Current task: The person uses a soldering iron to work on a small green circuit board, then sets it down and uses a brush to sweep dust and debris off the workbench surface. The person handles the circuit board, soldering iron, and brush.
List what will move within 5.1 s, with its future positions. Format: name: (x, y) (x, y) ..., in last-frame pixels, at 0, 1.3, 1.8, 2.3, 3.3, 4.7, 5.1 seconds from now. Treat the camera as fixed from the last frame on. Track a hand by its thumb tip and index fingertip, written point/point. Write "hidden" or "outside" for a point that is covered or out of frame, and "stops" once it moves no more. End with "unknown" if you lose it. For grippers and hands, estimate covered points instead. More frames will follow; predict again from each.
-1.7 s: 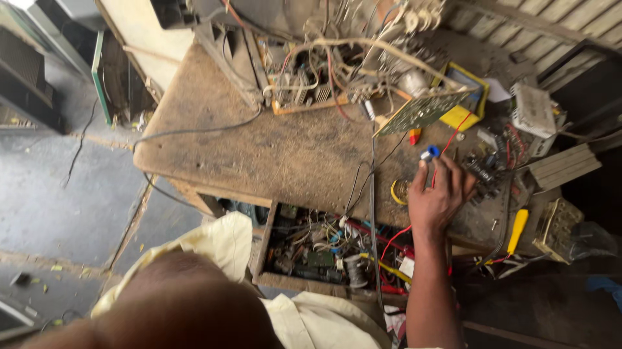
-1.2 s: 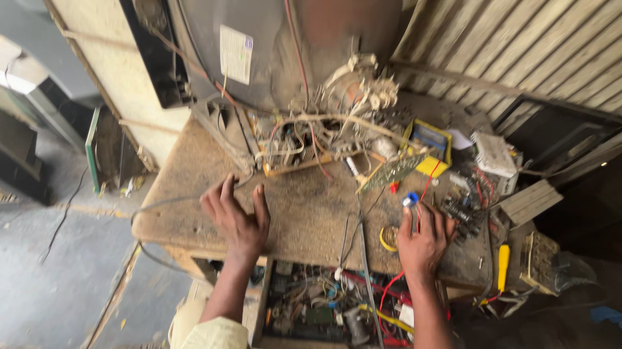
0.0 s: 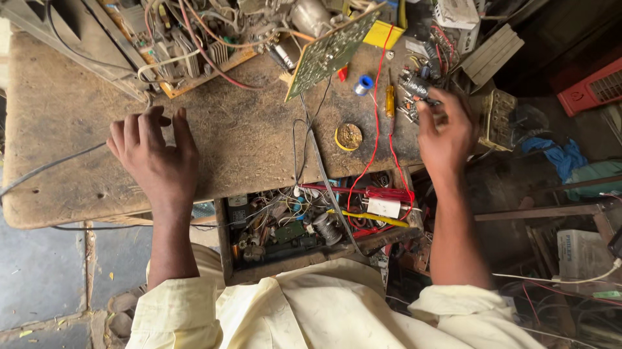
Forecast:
paintbrush with yellow, red-tipped handle: (343, 71) hidden outside outside outside outside outside
left hand: (179, 115)/(169, 118) (170, 116)/(165, 128) (172, 116)/(168, 132) (174, 115)/(172, 131) (175, 116)/(173, 131) (245, 56)/outside (235, 113)/(159, 61)
right hand: (420, 107)/(430, 93) (364, 52)/(368, 56) outside outside outside outside (146, 19)/outside

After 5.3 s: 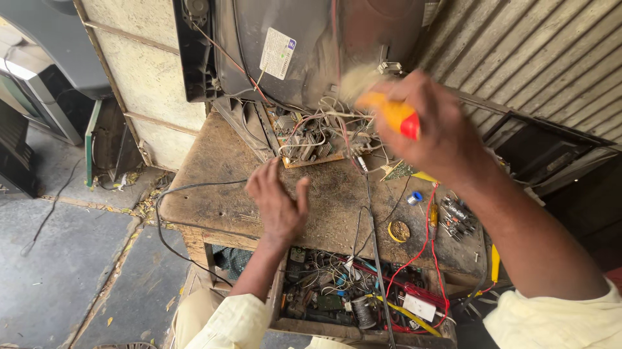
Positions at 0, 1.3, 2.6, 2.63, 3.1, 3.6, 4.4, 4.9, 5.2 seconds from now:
paintbrush with yellow, red-tipped handle: (381, 102) (480, 46) hidden hidden hidden hidden (454, 138) (440, 168) (448, 168)
left hand: (307, 175)/(276, 154) (298, 177)/(285, 170) (305, 177)/(294, 171) (305, 177)/(294, 172) (306, 177)/(296, 173) (305, 180)/(298, 177) (313, 180)/(303, 173) (308, 180)/(298, 176) (305, 180)/(295, 174)
right hand: (367, 127)/(376, 102) (495, 30)/(526, 18) unknown

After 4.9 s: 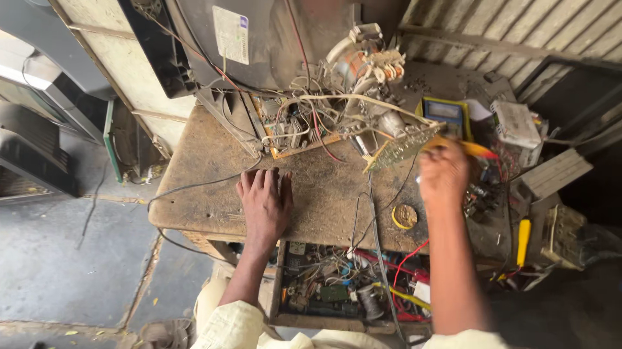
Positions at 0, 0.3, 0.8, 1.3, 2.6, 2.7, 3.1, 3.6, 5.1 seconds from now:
paintbrush with yellow, red-tipped handle: (445, 144) (455, 144) (381, 254) (305, 177) (321, 157) (302, 162) (320, 180) (310, 178) (309, 139)
right hand: (453, 136)/(456, 134) (476, 139)/(470, 145) (383, 283)/(404, 287) (302, 192)/(302, 187) (301, 172)/(309, 162) (296, 177)/(302, 163) (295, 196)/(301, 180) (296, 193)/(307, 177) (295, 151)/(298, 137)

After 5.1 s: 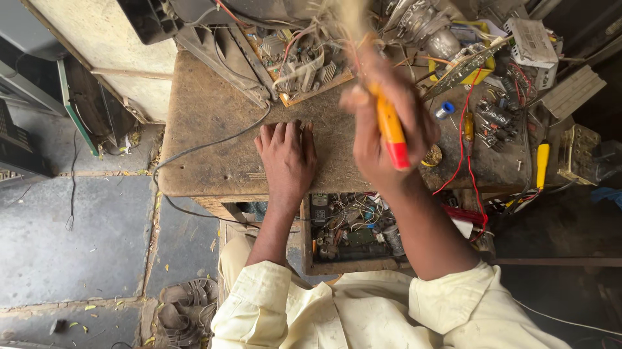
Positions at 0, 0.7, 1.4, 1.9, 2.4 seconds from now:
paintbrush with yellow, red-tipped handle: (371, 68) (372, 69) (374, 68) (379, 14) hidden
right hand: (350, 87)/(360, 67) (358, 81)/(365, 63) (363, 87)/(381, 77) (351, 15)/outside unknown

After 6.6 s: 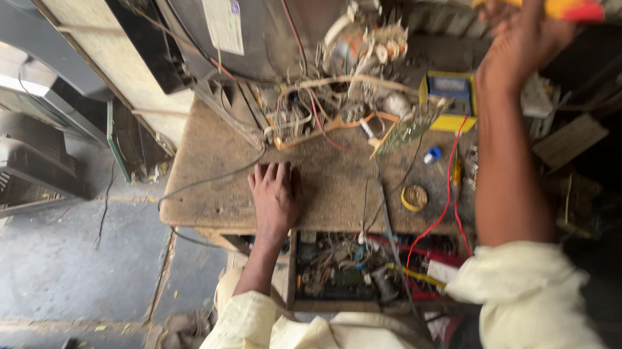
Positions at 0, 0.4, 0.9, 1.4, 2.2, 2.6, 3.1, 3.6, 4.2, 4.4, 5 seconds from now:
paintbrush with yellow, red-tipped handle: (515, 5) (477, 38) (482, 68) (384, 178) (295, 161) (300, 175) (299, 173) (325, 162) (313, 165) (312, 165) (316, 160)
left hand: (296, 171)/(289, 168) (297, 171)/(290, 170) (297, 169)/(289, 168) (283, 168)/(274, 162) (278, 170)/(270, 170) (277, 171)/(271, 170) (277, 175)/(268, 171) (277, 169)/(273, 171) stops
right hand: outside (501, 36)/(493, 38) (490, 69)/(496, 69) (392, 188)/(399, 184) (309, 186)/(298, 172) (303, 190)/(292, 177) (306, 193)/(296, 179) (321, 183)/(318, 176) (322, 182)/(320, 175) (318, 185)/(316, 177) (320, 180)/(321, 172)

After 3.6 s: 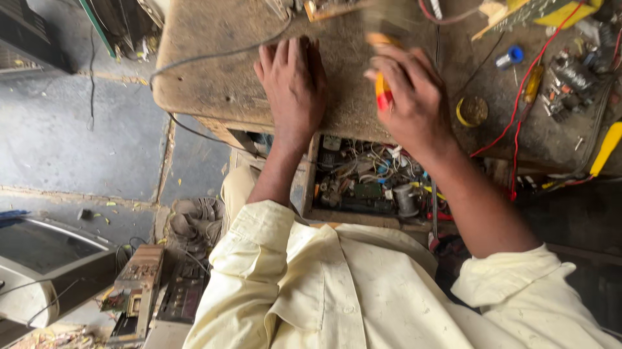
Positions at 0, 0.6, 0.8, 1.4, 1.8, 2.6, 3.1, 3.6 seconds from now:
paintbrush with yellow, red-tipped handle: (384, 44) (365, 46) (364, 46) (372, 38) (378, 37) (343, 44) (348, 33) (337, 33)
right hand: (369, 76)/(371, 64) (371, 75)/(374, 62) (364, 78)/(369, 65) (371, 71)/(379, 57) (375, 73)/(382, 57) (360, 80)/(357, 56) (345, 70)/(350, 51) (335, 59)/(346, 40)

